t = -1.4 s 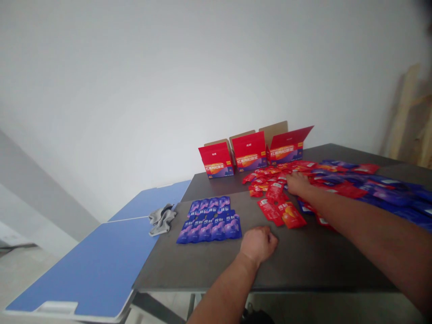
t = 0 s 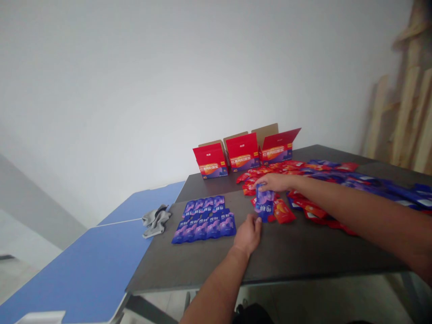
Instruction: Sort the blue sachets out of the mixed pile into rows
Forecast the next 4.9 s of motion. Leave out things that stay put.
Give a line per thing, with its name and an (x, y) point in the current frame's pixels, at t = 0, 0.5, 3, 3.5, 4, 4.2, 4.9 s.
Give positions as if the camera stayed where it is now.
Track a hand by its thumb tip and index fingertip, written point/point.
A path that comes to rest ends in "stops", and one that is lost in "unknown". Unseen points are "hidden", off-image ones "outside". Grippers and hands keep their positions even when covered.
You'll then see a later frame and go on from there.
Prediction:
blue sachet: (265, 202) (250, 200) (229, 202) stops
blue sachet: hidden hidden (281, 185) (268, 189) (253, 193) (247, 204) (251, 208)
left hand: (260, 221)/(258, 220) (253, 218)/(254, 220) (259, 225)/(260, 229) (258, 225)/(259, 229) (255, 218)/(257, 220) (250, 215)/(250, 214) (252, 216)/(248, 212)
right hand: (259, 192)/(255, 189) (252, 195)/(252, 195) (288, 205)/(288, 203) (280, 191)/(281, 191) (263, 190)/(259, 191) (254, 210)/(253, 203) (253, 210)/(253, 208)

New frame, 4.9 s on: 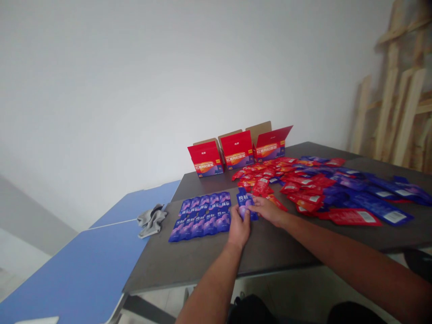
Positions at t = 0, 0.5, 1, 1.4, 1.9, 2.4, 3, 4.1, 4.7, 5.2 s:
blue sachet: (246, 203) (238, 214) stops
left hand: (247, 212)/(243, 208) (263, 240)/(261, 242) (262, 239)/(261, 241) (262, 239)/(261, 241) (261, 238)/(260, 241) stops
right hand: (248, 206)/(248, 204) (241, 215)/(241, 211) (238, 217)/(239, 216) (240, 218)/(241, 216) (239, 216)/(242, 212) (268, 193)/(269, 195) (249, 220)/(241, 209) (266, 202)/(261, 193) unknown

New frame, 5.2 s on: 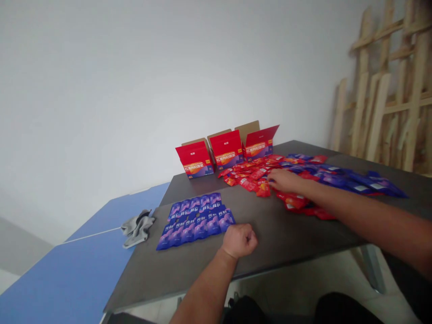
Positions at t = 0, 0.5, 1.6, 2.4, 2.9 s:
left hand: (251, 236)/(249, 240) (250, 234)/(248, 239) (249, 229)/(248, 235) (248, 230)/(247, 234) (249, 225)/(249, 230)
right hand: (269, 182)/(269, 183) (316, 197)/(306, 186) (328, 168)/(321, 169) (256, 184)/(255, 184) (254, 187)/(252, 187)

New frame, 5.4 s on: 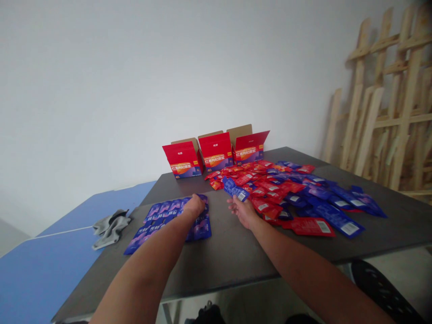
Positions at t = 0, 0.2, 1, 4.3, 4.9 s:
blue sachet: (236, 189) (235, 189) (227, 193) (229, 202) (185, 207)

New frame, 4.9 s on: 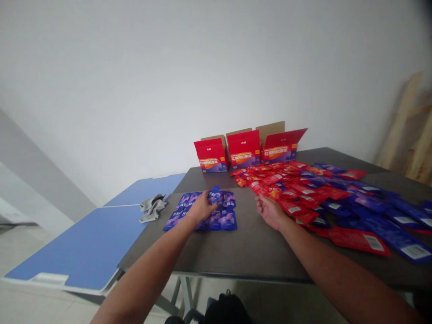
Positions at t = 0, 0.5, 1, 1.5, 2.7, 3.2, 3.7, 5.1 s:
blue sachet: (215, 197) (178, 212) (175, 216) (173, 221) stops
left hand: (217, 204)/(211, 192) (184, 216)/(178, 218) unknown
right hand: (260, 196)/(257, 199) (258, 197)/(256, 201) (258, 198)/(257, 201) (259, 200)/(258, 203) (330, 196)/(354, 189) (347, 197)/(354, 189) (377, 179)/(383, 177) (257, 197)/(256, 194)

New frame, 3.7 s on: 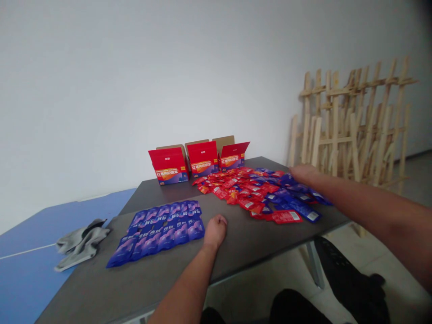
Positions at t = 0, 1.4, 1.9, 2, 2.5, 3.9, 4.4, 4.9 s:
blue sachet: hidden (230, 212) (230, 216) (230, 217) (227, 211) (143, 210) (144, 215) (143, 215)
blue sachet: hidden (228, 195) (223, 200) (224, 200) (228, 196) (224, 207) stops
left hand: (221, 223)/(226, 225) (219, 217)/(222, 210) (215, 222)/(222, 212) (215, 223)/(223, 212) (230, 210)/(221, 213) (147, 216)/(138, 215) (147, 219)/(138, 218) (143, 211)/(138, 216)
right hand: (290, 176)/(293, 174) (221, 201)/(220, 198) (221, 208)/(219, 209) (222, 210)/(220, 210) (222, 204)/(221, 204) (218, 207)/(216, 203) stops

